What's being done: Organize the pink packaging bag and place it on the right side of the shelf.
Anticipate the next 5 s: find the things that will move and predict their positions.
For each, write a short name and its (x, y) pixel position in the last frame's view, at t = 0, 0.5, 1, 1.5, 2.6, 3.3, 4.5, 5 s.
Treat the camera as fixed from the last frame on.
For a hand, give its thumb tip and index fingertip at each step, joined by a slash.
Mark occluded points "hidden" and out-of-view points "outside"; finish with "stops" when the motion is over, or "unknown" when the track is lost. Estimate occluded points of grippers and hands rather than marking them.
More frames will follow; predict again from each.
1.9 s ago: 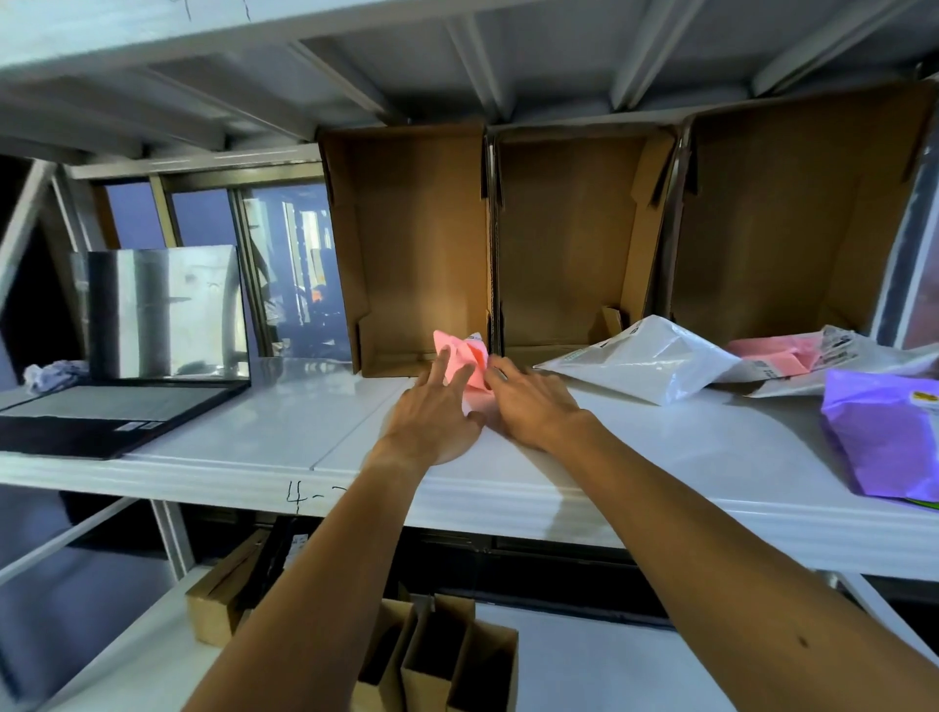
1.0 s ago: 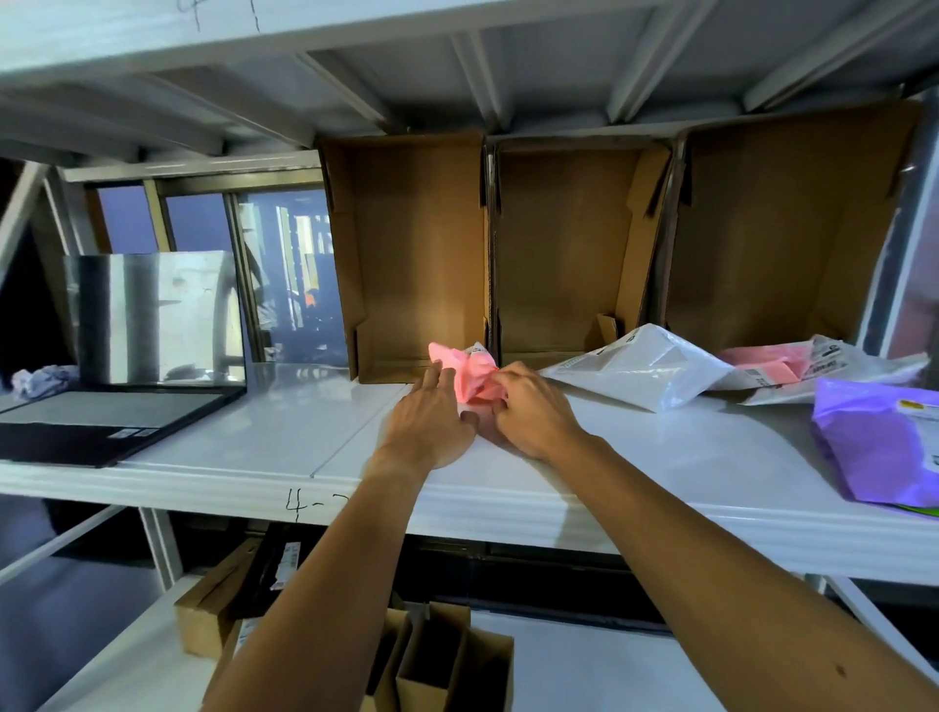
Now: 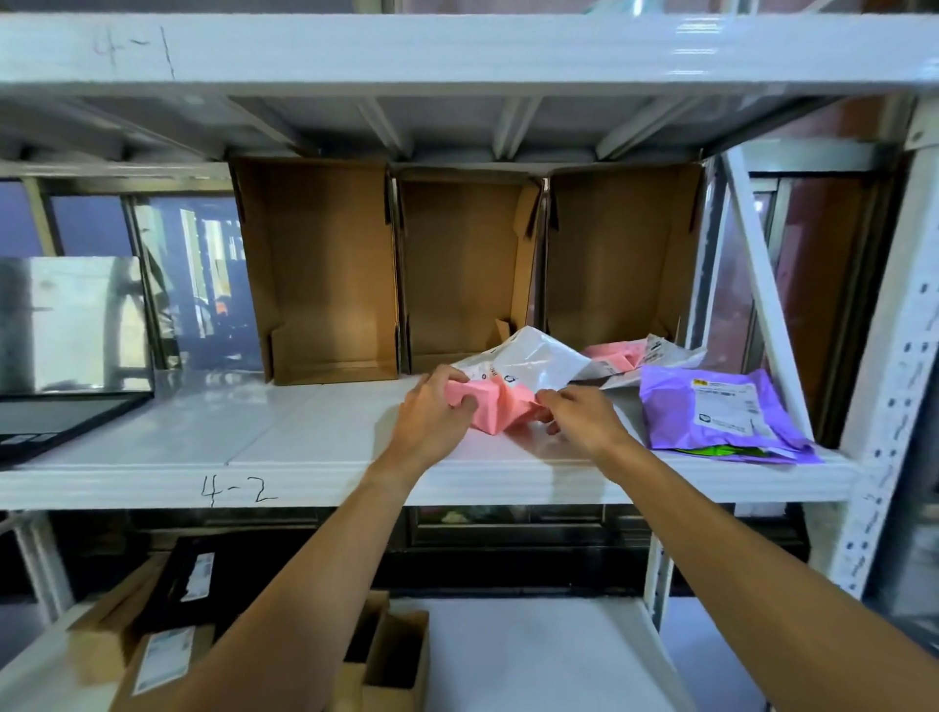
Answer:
pink mailer bag with shipping label: (494, 404) (504, 411) (502, 422) (513, 417) (514, 432) (520, 438) (508, 421) (526, 400)
left hand: (471, 397)/(468, 381) (470, 412)/(456, 401) (465, 424)/(450, 394) (480, 410)/(482, 421) (450, 371)/(466, 406) (490, 404)/(489, 423) (462, 389)/(462, 392) (484, 406)/(460, 394)
right hand: (541, 390)/(535, 409) (548, 397)/(535, 411) (538, 396)/(531, 411) (545, 392)/(537, 399) (571, 390)/(558, 402) (572, 387)/(565, 393) (544, 401)/(541, 396) (555, 398)/(558, 385)

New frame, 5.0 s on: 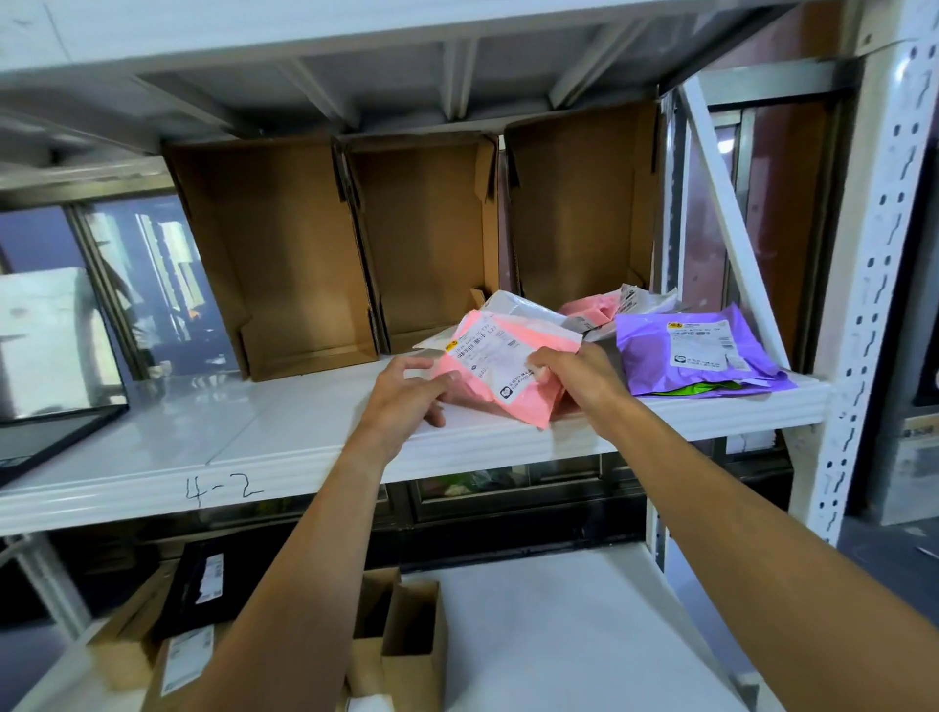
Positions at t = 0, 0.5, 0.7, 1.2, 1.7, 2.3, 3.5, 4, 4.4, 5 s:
pink mailer bag with shipping label: (502, 363) (486, 391) (493, 396) (492, 400) (478, 400) (484, 402) (496, 398) (492, 397) stops
left hand: (460, 374)/(436, 366) (464, 371)/(470, 373) (476, 382)/(479, 369) (488, 390)/(486, 392) (479, 397)/(480, 396) (491, 401)/(491, 386) (491, 385)/(486, 394) (493, 393)/(478, 389) (484, 397)/(471, 385) (493, 400)/(487, 374)
right hand: (530, 357)/(533, 344) (511, 382)/(512, 394) (501, 394)/(515, 404) (514, 363)/(507, 345) (484, 396)/(485, 398) (484, 391)/(475, 416) (515, 350)/(499, 374) (497, 364)/(483, 392) (490, 388)/(485, 393) (472, 374)/(466, 396)

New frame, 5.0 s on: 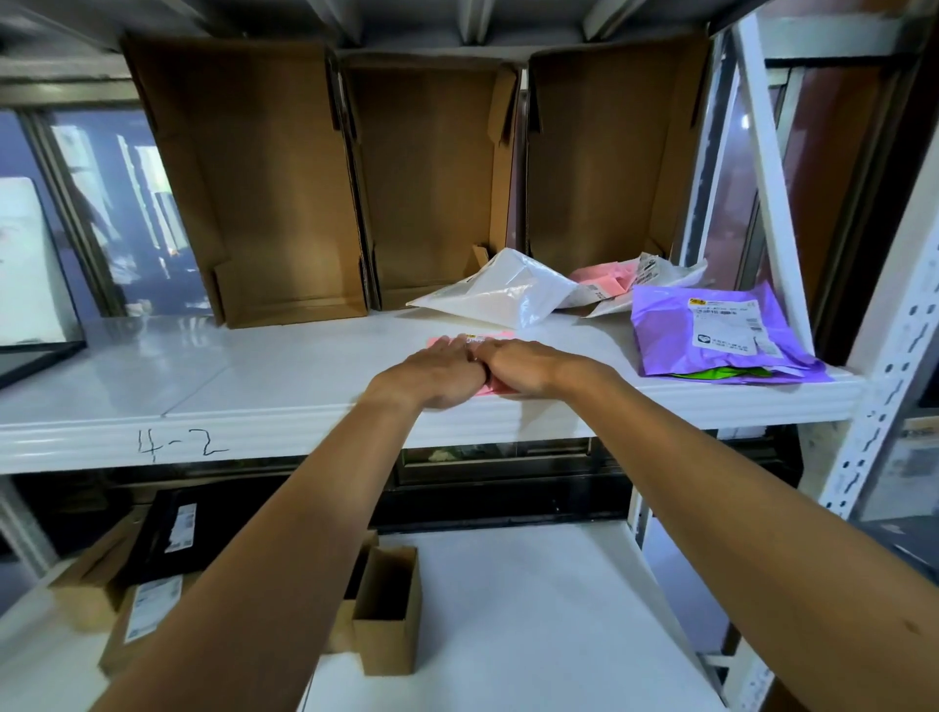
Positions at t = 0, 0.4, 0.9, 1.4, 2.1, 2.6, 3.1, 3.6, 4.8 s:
left hand: (490, 369)/(486, 340) (489, 371)/(488, 369) (496, 354)/(494, 366) (489, 348)/(488, 344) (495, 349)/(478, 340) (495, 351)/(480, 335) (493, 350)/(491, 330) (502, 368)/(499, 346) (488, 366)/(475, 348)
right hand: (470, 337)/(461, 362) (471, 339)/(449, 355) (482, 352)/(483, 373) (487, 339)/(475, 347) (479, 351)/(466, 348) (483, 351)/(469, 352) (489, 347)/(485, 356) (498, 339)/(496, 362) (481, 363)/(480, 361)

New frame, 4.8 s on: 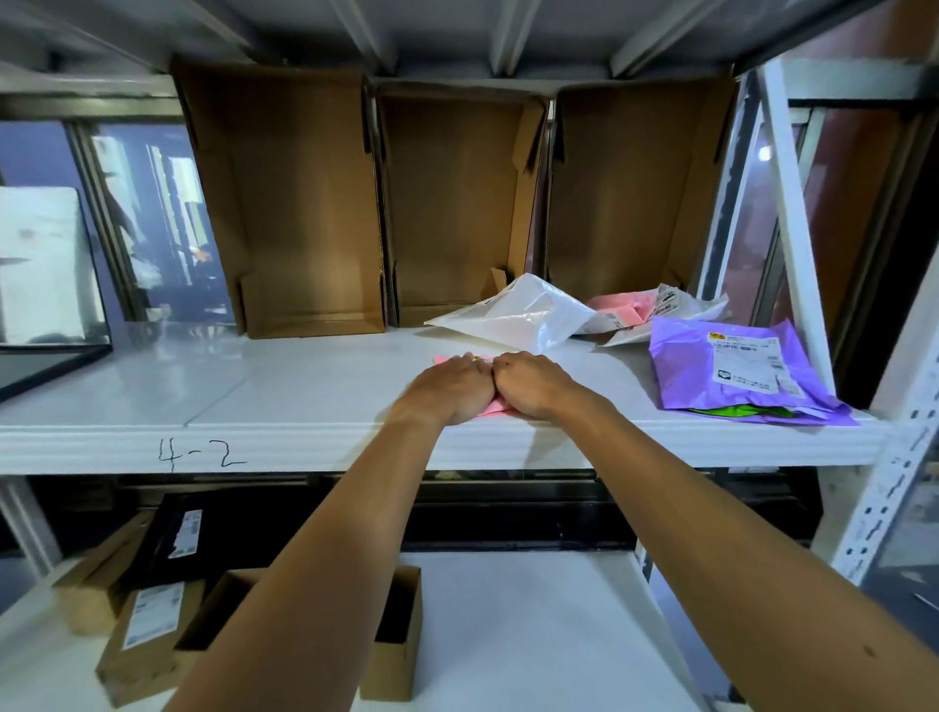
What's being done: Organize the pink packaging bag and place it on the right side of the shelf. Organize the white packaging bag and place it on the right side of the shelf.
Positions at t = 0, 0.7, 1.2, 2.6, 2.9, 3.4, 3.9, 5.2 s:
pink mailer bag with shipping label: (493, 391) (496, 388) (498, 389) (491, 381) (528, 388) (589, 375) (596, 377) (596, 377)
white mailer bag: (521, 314) (521, 314) (521, 314) (521, 314) (521, 314) (521, 314) (510, 312) (482, 309)
left hand: (504, 390)/(491, 371) (503, 390)/(491, 358) (486, 386)/(480, 359) (454, 351)/(456, 353) (461, 345)/(461, 357) (455, 347)/(455, 340) (479, 354)/(478, 334) (466, 351)/(456, 325)
right hand: (498, 387)/(497, 384) (498, 378)/(491, 387) (505, 358)/(496, 375) (487, 400)/(496, 385) (516, 412)/(529, 398) (583, 386)/(603, 393) (563, 315)/(555, 286) (497, 365)/(477, 337)

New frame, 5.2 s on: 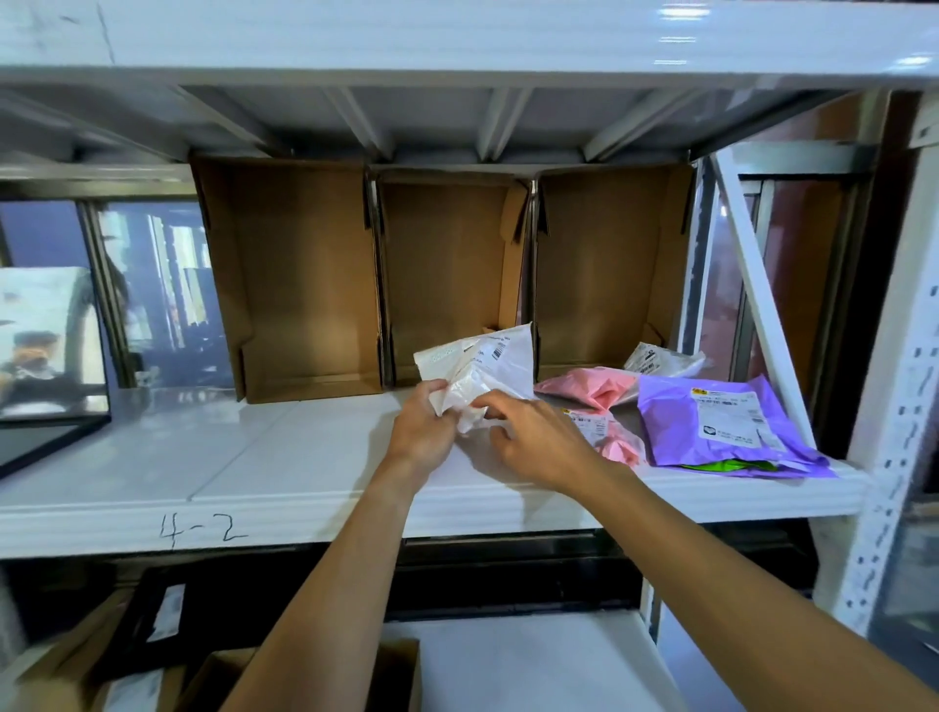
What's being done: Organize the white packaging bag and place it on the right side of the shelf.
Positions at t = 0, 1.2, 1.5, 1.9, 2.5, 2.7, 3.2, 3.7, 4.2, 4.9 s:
white mailer bag: (478, 373) (441, 416) (452, 425) (441, 423) (433, 430) (430, 428) (434, 427) (434, 430) (431, 430) (436, 436)
left hand: (464, 414)/(453, 389) (384, 419)/(395, 419) (441, 420)/(441, 398) (454, 442)/(458, 428) (422, 439)/(436, 453) (417, 434)/(430, 434) (428, 434)/(423, 413) (419, 415)/(417, 418) (422, 408)/(407, 422) (427, 423)/(415, 404)
right hand: (495, 428)/(475, 400) (511, 438)/(503, 431) (493, 441)/(496, 444) (476, 416)/(479, 401) (441, 425)/(446, 434) (430, 424)/(442, 415) (440, 428)/(443, 418) (430, 429)/(433, 428) (432, 415)/(441, 407) (440, 420)/(453, 410)

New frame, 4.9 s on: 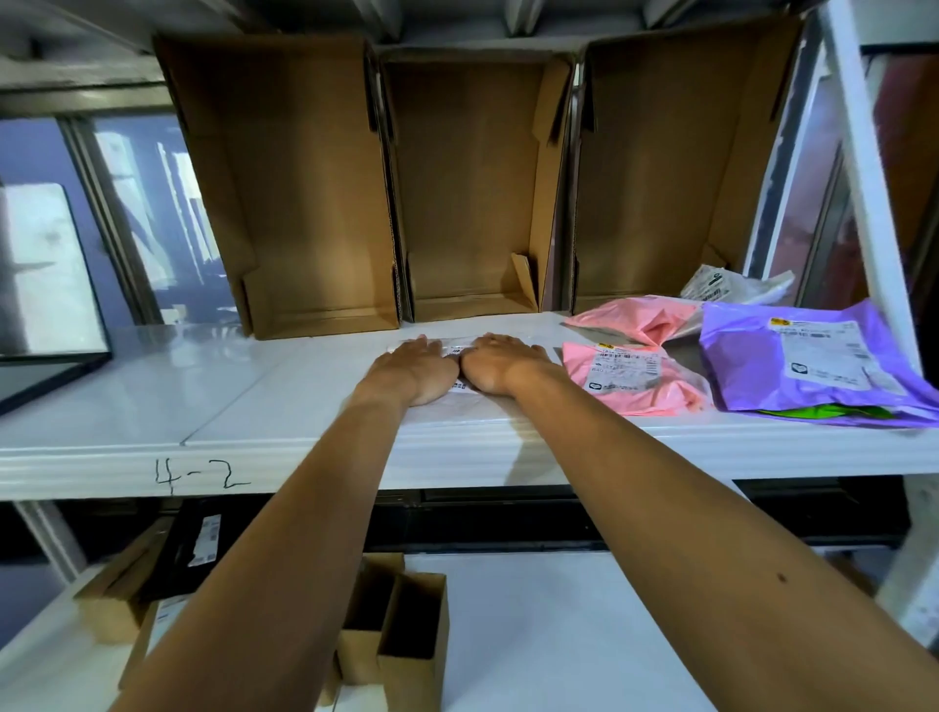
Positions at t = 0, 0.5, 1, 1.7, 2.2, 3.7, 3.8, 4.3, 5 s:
white mailer bag: (459, 374) (463, 375) (466, 375) (460, 377) (457, 371) (466, 367) (466, 365) (466, 365) (494, 359)
crumpled pink mailer bag: (637, 317) (637, 317) (637, 317) (637, 317) (637, 317) (637, 317) (637, 317) (637, 317) (672, 310)
left hand: (449, 360)/(436, 340) (449, 355)/(423, 338) (443, 345)/(428, 354) (446, 362)/(456, 352) (465, 368)/(453, 349) (440, 373)/(419, 363) (433, 372)/(414, 372) (429, 381)/(433, 371) (509, 347)/(502, 330)
right hand: (464, 357)/(478, 346) (469, 358)/(506, 339) (471, 357)/(496, 349) (460, 355)/(458, 372) (456, 355)/(447, 356) (485, 380)/(489, 385) (486, 380)/(495, 381) (486, 380)/(495, 383) (600, 316)/(600, 303)

